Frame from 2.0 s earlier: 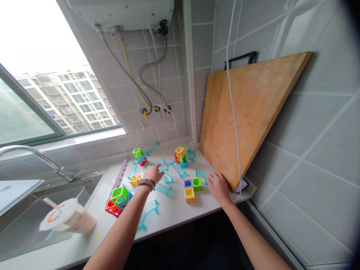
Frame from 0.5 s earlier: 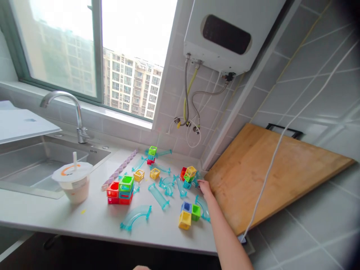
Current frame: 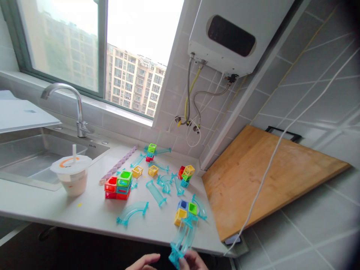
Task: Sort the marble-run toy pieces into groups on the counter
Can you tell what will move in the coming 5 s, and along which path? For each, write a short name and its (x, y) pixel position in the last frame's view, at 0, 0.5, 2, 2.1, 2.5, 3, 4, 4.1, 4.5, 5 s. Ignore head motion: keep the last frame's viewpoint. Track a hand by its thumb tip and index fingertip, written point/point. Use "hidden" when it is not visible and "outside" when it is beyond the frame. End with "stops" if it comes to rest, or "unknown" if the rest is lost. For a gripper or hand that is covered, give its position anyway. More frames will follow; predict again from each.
teal curved track piece: (186, 237) (177, 259) (210, 216) stops
teal curved track piece: (179, 237) (146, 252) hidden (144, 197) (159, 188) (165, 188) stops
right hand: (179, 264)/(183, 253) outside/(179, 269) (202, 238)/(200, 236) (201, 237)/(199, 237) (201, 238)/(198, 240) (201, 239)/(198, 240) outside outside (189, 239)/(171, 253) (163, 258)/outside

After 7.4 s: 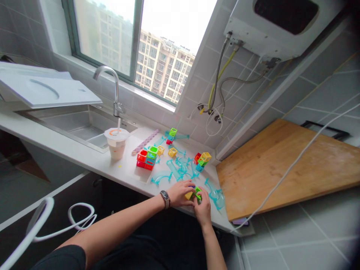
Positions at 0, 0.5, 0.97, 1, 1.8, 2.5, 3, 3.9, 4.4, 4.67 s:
green cube block: (198, 194) (197, 197) (206, 197) (206, 197) (199, 196) (184, 182) (181, 185) (175, 171) (162, 155) (161, 155)
left hand: (194, 207)/(197, 194) (188, 197)/(193, 194) (189, 199)/(192, 192) (189, 199)/(193, 192) (169, 180)/(171, 175) (169, 181)/(172, 176) (170, 175)/(175, 173) (151, 157)/(152, 146) (149, 157)/(152, 153) (151, 159)/(152, 154)
right hand: (195, 196)/(196, 195) (197, 198)/(198, 193) (211, 194)/(208, 193) (211, 194)/(208, 193) (202, 198)/(197, 195) (181, 185)/(185, 181) (178, 189)/(181, 184) (171, 177)/(175, 167) (160, 160)/(163, 151) (158, 160)/(162, 150)

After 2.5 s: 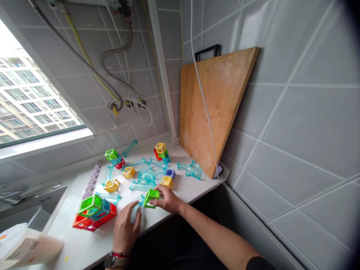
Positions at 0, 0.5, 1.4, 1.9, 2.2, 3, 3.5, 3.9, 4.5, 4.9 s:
green cube block: (151, 199) (150, 205) (134, 200) (107, 199) (106, 200) (114, 196) (155, 175) (148, 166) (148, 174) (149, 175)
green cube block: (91, 205) (91, 205) (91, 205) (91, 205) (91, 205) (100, 202) (145, 170) (140, 159) (145, 167) (147, 168)
left hand: (140, 210)/(139, 203) (128, 212)/(132, 204) (94, 216)/(83, 204) (90, 218)/(94, 209) (96, 216)/(94, 209) (104, 214)/(90, 207) (121, 205)/(110, 195) (143, 163)/(145, 158) (146, 170)/(145, 165) (149, 172)/(149, 167)
right hand: (147, 207)/(152, 195) (148, 214)/(150, 202) (132, 211)/(129, 196) (106, 208)/(104, 195) (104, 210)/(102, 195) (106, 208)/(101, 195) (149, 173)/(150, 163) (155, 149)/(154, 148) (161, 156)/(165, 148) (162, 154)/(167, 150)

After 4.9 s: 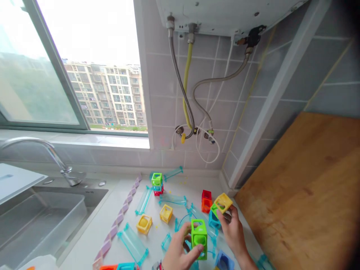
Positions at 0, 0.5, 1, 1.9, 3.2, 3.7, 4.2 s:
green cube block: (199, 248) (196, 242) (194, 237) (193, 249) hidden hidden outside
green cube block: (199, 230) (193, 225) (190, 220) (188, 227) hidden hidden outside
green cube block: (217, 210) (216, 213) (209, 217) (201, 223) hidden hidden outside
yellow cube block: (223, 202) (226, 207) (223, 215) (215, 221) hidden hidden outside
left hand: (203, 247)/(199, 227) (199, 240)/(195, 225) (195, 231)/(190, 217) (197, 237)/(193, 223) unknown
right hand: (219, 212)/(223, 205) (221, 219)/(222, 207) (214, 227)/(210, 212) (206, 232)/(203, 220) unknown

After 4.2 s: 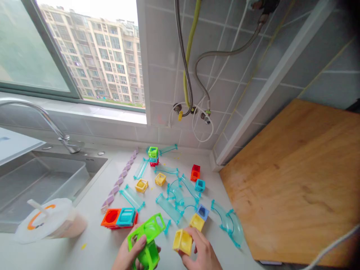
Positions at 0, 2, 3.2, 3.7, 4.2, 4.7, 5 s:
green cube block: (149, 256) outside hidden hidden hidden (163, 269) outside
green cube block: (138, 241) outside hidden hidden hidden (147, 264) outside
green cube block: (154, 227) (170, 252) hidden hidden hidden (152, 240) (153, 259)
green cube block: (153, 152) (153, 152) (154, 154) (156, 156) (175, 165) (202, 228) (200, 238)
left hand: (147, 234)/(148, 228) (165, 269)/(166, 242) unknown
right hand: (183, 254)/(183, 233) outside (152, 161)/(155, 157) (152, 161)/(157, 158) (170, 168)/(171, 165) (206, 228)/(198, 220) (206, 230)/(195, 232)

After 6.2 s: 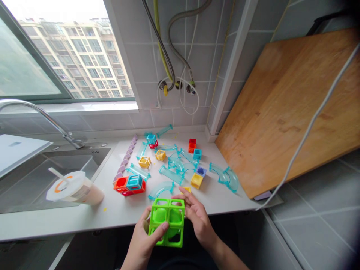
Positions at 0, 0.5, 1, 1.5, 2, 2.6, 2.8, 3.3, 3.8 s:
green cube block: (174, 236) (179, 239) (178, 224) (179, 227) (184, 221) (188, 218) stops
green cube block: (158, 232) (163, 232) (167, 235) (167, 238) (171, 230) (173, 223) stops
green cube block: (160, 211) (169, 212) (158, 219) (159, 220) (165, 212) (171, 204) (170, 205) stops
green cube block: (177, 212) (184, 216) (172, 205) (173, 207) (180, 203) (186, 200) (185, 200) (183, 201) (182, 199)
left hand: (169, 219)/(160, 206) (172, 226)/(154, 196) (169, 217)/(162, 205) (171, 220)/(162, 205) (170, 219)/(160, 197) (170, 219)/(169, 207) (168, 213)/(162, 206) (169, 210)/(161, 200) (169, 212)/(160, 197)
right hand: (183, 207)/(178, 190) (178, 214)/(173, 200) (177, 211)/(177, 202) (177, 212)/(178, 205) (188, 208)/(186, 197) (189, 207)/(186, 196) (189, 208)/(186, 197) (189, 207)/(186, 198) (186, 209)/(186, 192)

